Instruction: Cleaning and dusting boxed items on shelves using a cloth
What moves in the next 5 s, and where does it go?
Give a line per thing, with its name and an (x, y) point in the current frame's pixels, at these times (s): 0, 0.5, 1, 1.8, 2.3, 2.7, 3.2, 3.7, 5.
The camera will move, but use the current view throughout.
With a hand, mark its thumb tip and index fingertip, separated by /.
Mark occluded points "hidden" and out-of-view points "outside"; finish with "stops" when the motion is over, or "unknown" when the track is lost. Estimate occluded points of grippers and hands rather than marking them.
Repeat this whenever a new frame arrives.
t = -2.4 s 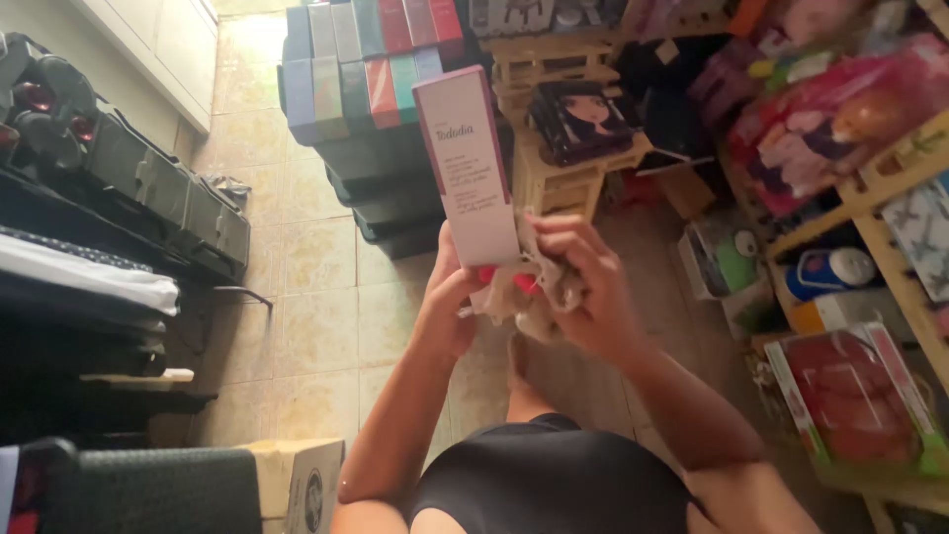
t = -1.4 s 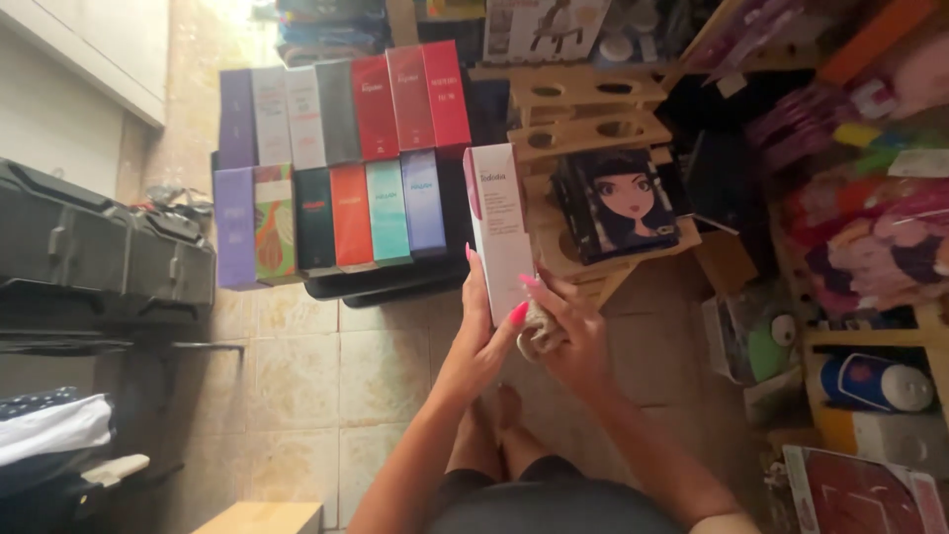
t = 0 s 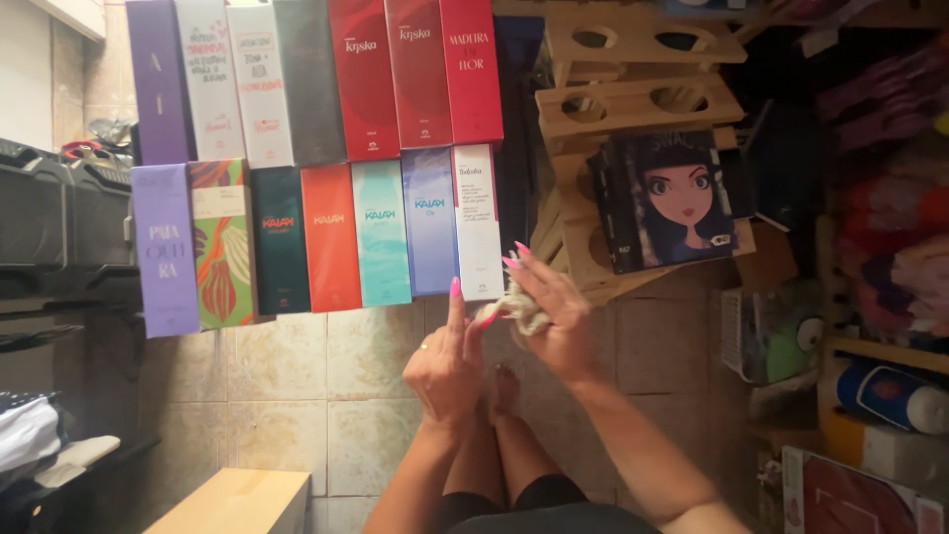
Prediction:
beige dusting cloth: (519, 309) (655, 450) outside outside outside outside outside outside outside
left hand: (482, 320)/(457, 288) (525, 421)/(483, 376) outside outside outside outside outside outside outside
right hand: (497, 305)/(507, 271) (617, 443)/(657, 384) outside outside outside outside outside outside outside

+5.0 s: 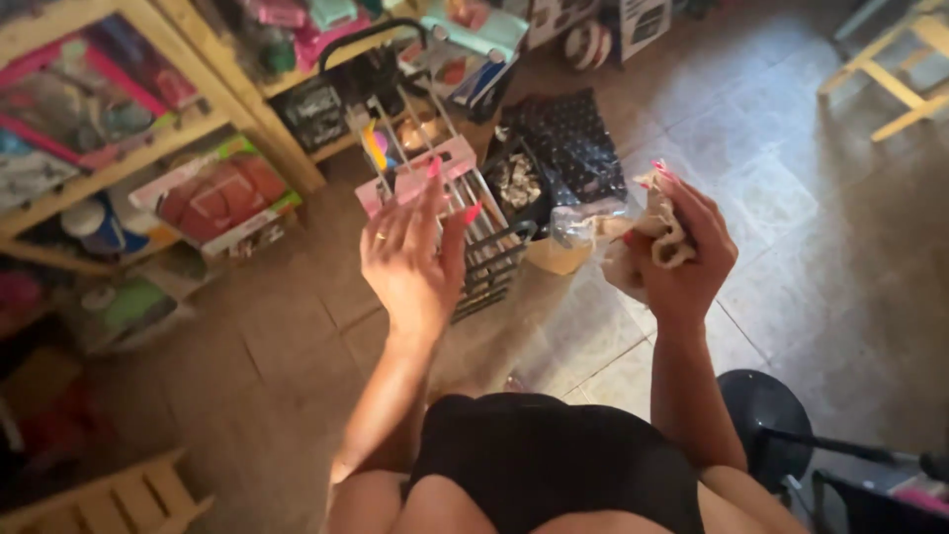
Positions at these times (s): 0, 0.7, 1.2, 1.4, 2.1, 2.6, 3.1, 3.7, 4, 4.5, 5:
beige dusting cloth: (644, 242) (555, 196) (432, 197) (431, 206) (448, 247) (443, 270) (432, 266) (433, 255) (428, 250) (363, 224) (225, 238)
metal tiered rack with toys: (437, 208) (437, 208) (437, 208) (437, 208) (437, 208) (442, 204) (448, 212) (415, 218) (396, 224) (329, 240) (229, 273)
left hand: (467, 210)/(439, 174) (390, 153)/(358, 120) (274, 86)/(252, 55) (282, 66)/(264, 33) (346, 61)/(328, 42) (339, 57)/(339, 83) (336, 91)/(342, 111) (267, 135)/(273, 153) (223, 182)/(234, 192) (133, 267)/(152, 275) outside/(26, 359)
right hand: (631, 218)/(665, 181) (544, 189)/(567, 148) (434, 184)/(452, 149) (429, 194)/(458, 161) (448, 224)/(491, 228) (447, 250)/(490, 258) (436, 245)/(482, 249) (427, 241)/(471, 232) (422, 234)/(460, 217) (349, 216)/(377, 185) (210, 237)/(232, 198)

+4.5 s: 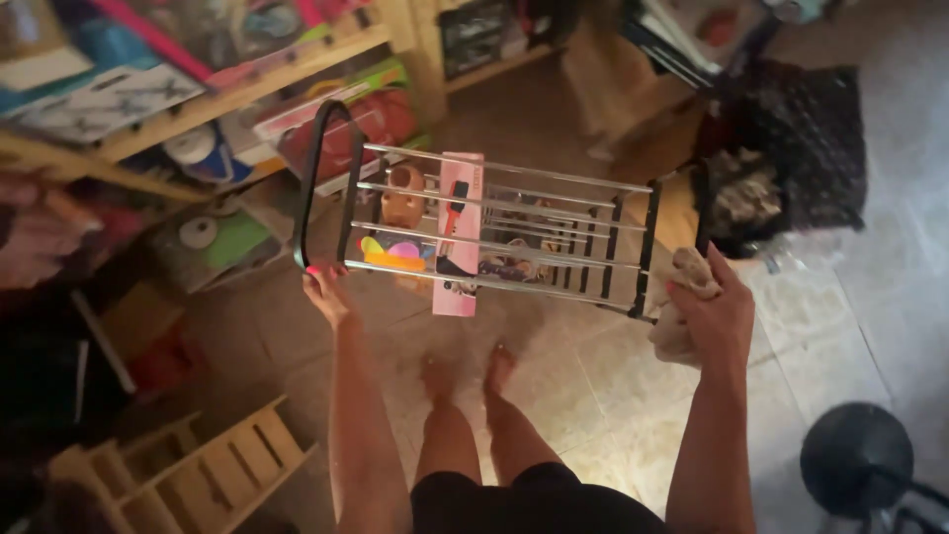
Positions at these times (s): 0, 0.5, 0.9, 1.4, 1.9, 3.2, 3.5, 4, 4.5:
beige dusting cloth: (682, 301) (492, 288) (334, 300) (226, 303) (208, 324) (839, 480) outside outside outside
metal tiered rack with toys: (500, 227) (383, 247) (287, 276) (229, 294) (227, 279) stops
left hand: (309, 259)/(328, 270) (162, 356)/(188, 355) (36, 442)/(79, 433) outside/(6, 486) outside (587, 456)/(550, 302) (745, 347)/(721, 172) outside outside
right hand: (664, 287)/(706, 247) (474, 285)/(502, 231) (315, 296)/(328, 241) (207, 302)/(213, 245) (201, 326)/(182, 261) (776, 434)/outside (931, 352)/outside outside outside

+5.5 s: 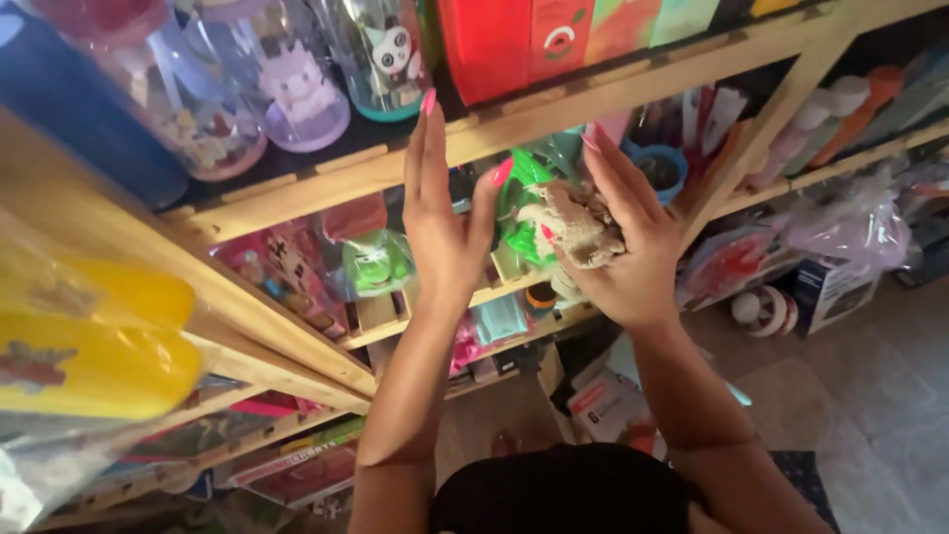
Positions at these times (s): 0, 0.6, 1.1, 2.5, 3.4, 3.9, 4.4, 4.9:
beige dusting cloth: (571, 233) (557, 149) (547, 137) (627, 148) (523, 239) (573, 228) (508, 117) (560, 249)
plain bright red box: (486, 44) (486, 44) (479, 9) (500, 176) (501, 152) (473, 169) (491, 218) (460, 184)
left hand: (492, 171)/(432, 110) (513, 78)/(431, 28) (480, 77)/(457, 56) (511, 207)/(469, 183) (480, 186)/(449, 144) (462, 188)/(487, 182) (457, 209)/(486, 186) (439, 197)/(467, 178)
right hand: (556, 221)/(589, 151) (538, 151)/(560, 57) (526, 137)/(541, 40) (574, 111)/(576, 69) (511, 265)/(504, 247) (548, 280)/(529, 278) (509, 102)/(508, 77) (555, 293)/(569, 203)

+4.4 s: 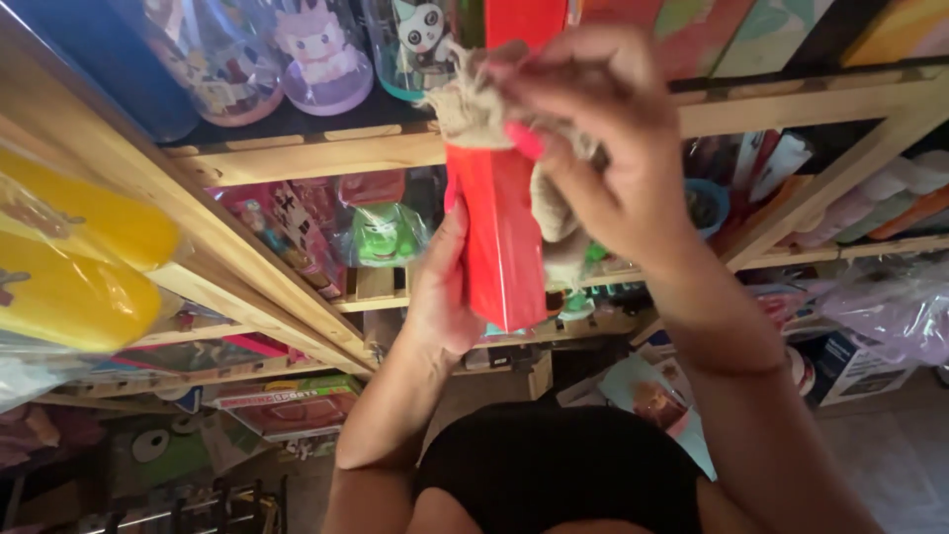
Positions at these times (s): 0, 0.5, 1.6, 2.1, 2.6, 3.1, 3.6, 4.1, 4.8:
beige dusting cloth: (512, 133) (550, 279) (474, 198) (504, 307) (545, 297) (519, 195) (527, 345) (425, 477) outside
plain bright red box: (498, 223) (469, 180) (449, 202) (438, 198) (433, 197) (466, 245) (431, 241) (372, 302) (337, 492)
left hand: (455, 210)/(495, 191) (438, 195)/(475, 179) (453, 245)/(478, 215) (358, 184)/(483, 165) (389, 204)/(454, 183) (430, 237)/(459, 209) (397, 248)/(433, 232) (349, 352)/(392, 328) (264, 501)/(339, 423)
right hand: (517, 117)/(519, 90) (533, 322)/(570, 233) (442, 193)/(477, 155) (490, 320)/(470, 326) (513, 322)/(511, 311) (462, 158)/(491, 129) (501, 338)/(510, 329) (401, 481)/(397, 498) outside

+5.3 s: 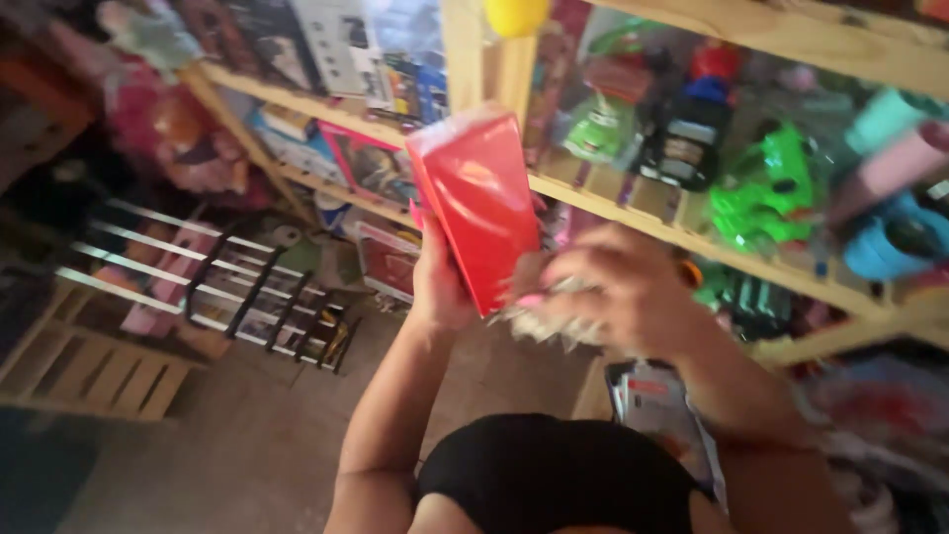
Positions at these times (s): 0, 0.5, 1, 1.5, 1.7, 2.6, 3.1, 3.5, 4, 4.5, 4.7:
beige dusting cloth: (552, 304) (462, 267) (390, 283) (321, 454) outside outside outside outside outside outside outside
plain bright red box: (476, 208) (452, 299) (388, 318) (168, 442) outside outside outside outside outside outside outside
left hand: (419, 214)/(514, 198) (415, 316)/(446, 267) (319, 319)/(377, 262) (104, 489)/(180, 393) outside/(21, 510) outside outside outside outside outside outside
right hand: (534, 309)/(526, 302) (456, 265)/(430, 232) (366, 271)/(349, 262) (321, 452)/(291, 447) outside outside outside outside outside outside outside

